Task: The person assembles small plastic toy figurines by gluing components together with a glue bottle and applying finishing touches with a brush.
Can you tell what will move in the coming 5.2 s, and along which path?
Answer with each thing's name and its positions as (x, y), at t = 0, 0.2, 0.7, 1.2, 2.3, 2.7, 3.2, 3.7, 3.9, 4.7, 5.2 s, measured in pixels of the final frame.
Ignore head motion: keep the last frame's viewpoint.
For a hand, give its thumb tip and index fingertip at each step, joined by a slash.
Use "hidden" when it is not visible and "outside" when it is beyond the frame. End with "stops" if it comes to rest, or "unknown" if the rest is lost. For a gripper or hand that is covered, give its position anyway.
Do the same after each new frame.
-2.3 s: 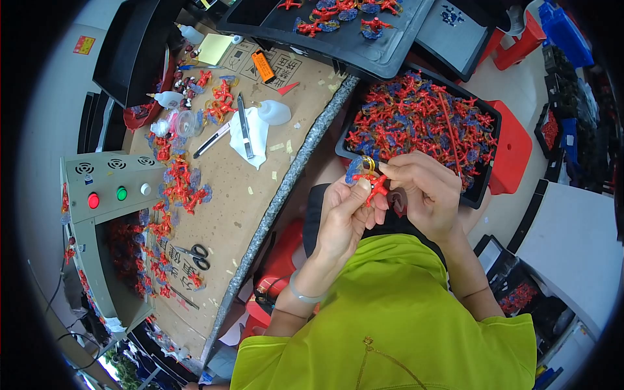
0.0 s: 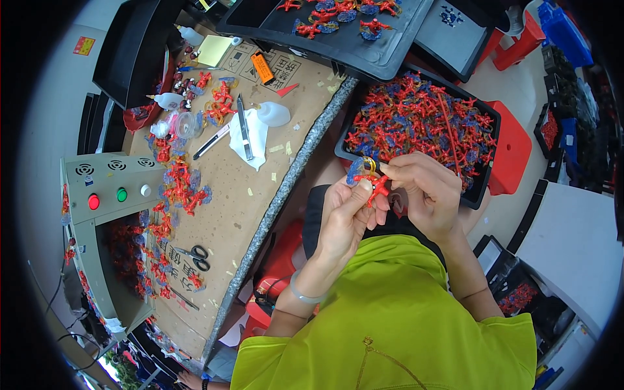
red toy figurine with blue base: (370, 179) (369, 180) (376, 172) (384, 168) (399, 208) (398, 217) (386, 207) (372, 195) (349, 195) (297, 185) (351, 182)
translucent white glue bottle: (273, 114) (273, 114) (273, 114) (273, 114) (273, 114) (273, 114) (273, 114) (273, 114) (273, 114) (351, 124) (434, 201)
left hand: (365, 178)/(379, 182) (365, 177)/(379, 181) (380, 178)/(382, 164) (390, 182)/(384, 156) (386, 217)/(410, 178) (391, 231)/(413, 186) (360, 214)/(410, 189) (331, 193)/(393, 172) (311, 203)/(372, 172) (265, 196)/(314, 156) (352, 213)/(365, 150)
right hand: (403, 177)/(391, 167) (402, 177)/(390, 167) (399, 173)/(400, 142) (394, 181)/(393, 154) (411, 207)/(400, 199) (412, 215)/(404, 206) (407, 216)/(399, 165) (415, 188)/(409, 144) (397, 156)/(388, 128) (344, 144)/(344, 106) (427, 216)/(429, 190)

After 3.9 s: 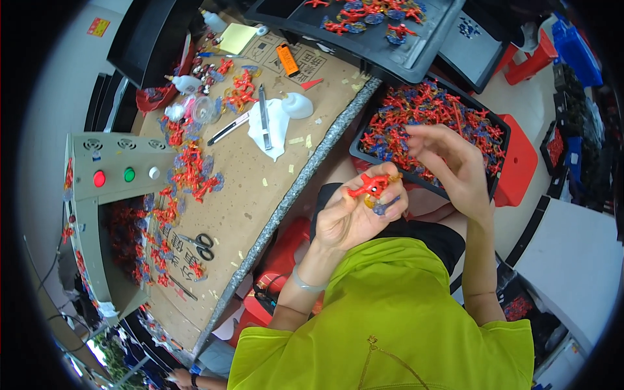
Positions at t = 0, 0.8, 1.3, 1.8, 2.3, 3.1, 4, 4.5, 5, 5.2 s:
red toy figurine with blue base: (375, 189) (322, 176) (378, 176) (377, 180) (375, 184) (370, 186) (390, 204) (437, 201) (441, 202) (446, 204)
translucent white glue bottle: (295, 105) (378, 122) (452, 202) (447, 209) (446, 216) (450, 216) (303, 112) stops
left hand: (338, 194)/(397, 169) (289, 184)/(341, 149) (381, 205)/(391, 147) (381, 209)/(387, 153) (377, 212)/(389, 155) (366, 216)/(385, 157) (361, 185)/(416, 181) (419, 182)/(418, 176) (429, 188)/(423, 189) (435, 189)/(430, 191)
right hand: (419, 157)/(413, 129) (370, 140)/(372, 104) (445, 216)/(447, 192) (432, 224)/(444, 195) (428, 228)/(443, 199) (439, 227)/(447, 193) (404, 139)/(392, 124) (438, 209)/(436, 199) (439, 209)/(439, 197) (439, 213)/(443, 199)

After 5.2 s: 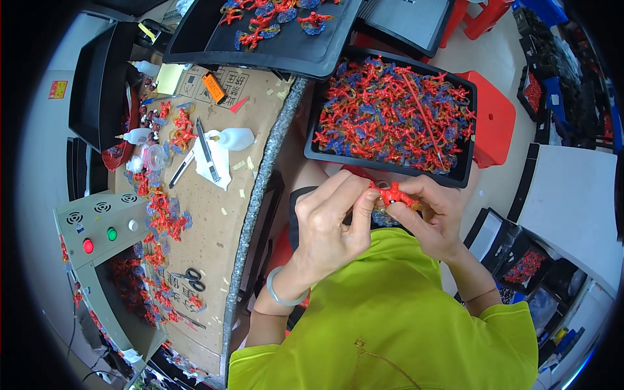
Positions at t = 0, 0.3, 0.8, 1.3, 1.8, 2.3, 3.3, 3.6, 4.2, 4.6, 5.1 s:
red toy figurine with blue base: (393, 199) (393, 201) (386, 190) (378, 173) (374, 181) (370, 177) (379, 178) (373, 178) (371, 184) (370, 185) (361, 178)
left hand: (373, 187)/(368, 191) (371, 190)/(369, 192) (367, 177)/(361, 185) (390, 197)/(368, 160) (375, 193)/(349, 158) (374, 189)/(341, 156) (367, 182)/(370, 158) (376, 188)/(361, 161) (376, 194)/(361, 187) (375, 194)/(359, 186) (371, 189)/(352, 172)
right hand: (389, 209)/(392, 193) (390, 211)/(395, 193) (388, 197)/(385, 184) (387, 176)/(379, 170) (387, 172)/(383, 171) (375, 183)/(380, 163) (386, 186)/(374, 156) (407, 169)/(390, 148) (381, 168)/(380, 174) (383, 171)/(377, 172) (377, 167)/(371, 164)

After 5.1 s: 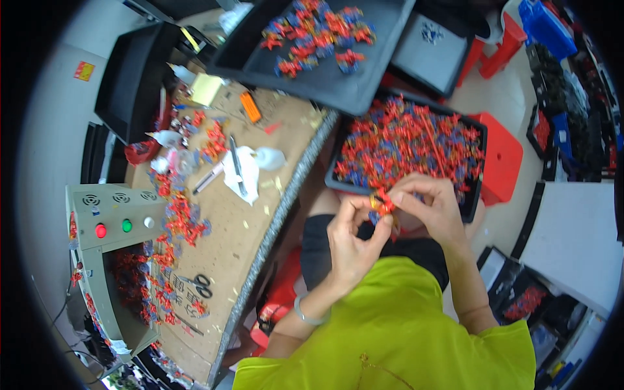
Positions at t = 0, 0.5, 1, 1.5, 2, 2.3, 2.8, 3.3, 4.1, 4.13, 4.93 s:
red toy figurine with blue base: hidden hidden hidden hidden (413, 196) (411, 212) (409, 216) (411, 225) (395, 223) (392, 222) (298, 219)
red-handled paintbrush: (435, 152) (435, 152) (442, 150) (509, 199) (503, 234) (490, 249) (490, 244) (461, 241) (475, 173) (477, 164) (444, 167)
left hand: (389, 217)/(375, 200) (364, 202)/(356, 187) (386, 145)/(381, 137) (386, 138)/(379, 129) (414, 196)/(411, 192) (416, 224)/(418, 211) (413, 230)/(411, 214) (408, 231)/(406, 203) (393, 232)/(397, 211) (390, 231)/(395, 209) (301, 227)/(291, 205)
right hand: (397, 198)/(392, 195) (449, 81)/(446, 80) (443, 176)/(450, 179) (481, 208)/(480, 203) (475, 222)/(471, 216) (463, 230)/(461, 223) (447, 227)/(446, 223) (430, 214)/(433, 210) (440, 181)/(436, 183) (450, 174)/(443, 176) (276, 164)/(273, 135)

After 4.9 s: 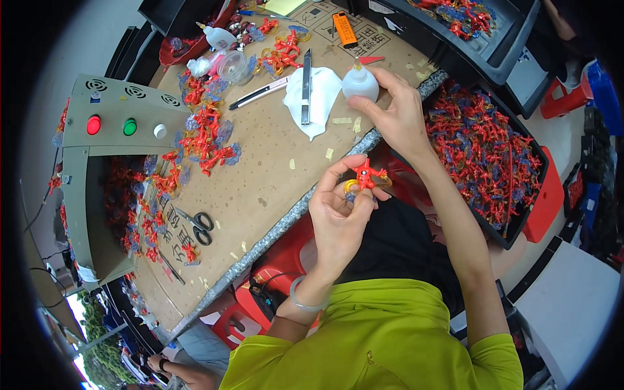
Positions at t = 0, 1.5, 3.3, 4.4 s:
translucent white glue bottle: (360, 86) (499, 245) (503, 246) (332, 94)
red toy figurine with blue base: (364, 179) (454, 211) (453, 213) (260, 189)
left hand: (366, 190)/(360, 158) (453, 226)/(461, 193) (451, 226)/(462, 196) (268, 190)/(245, 172)
right hand: (354, 103)/(362, 67) (484, 250)/(499, 235) (486, 250)/(501, 237) (350, 114)/(335, 90)

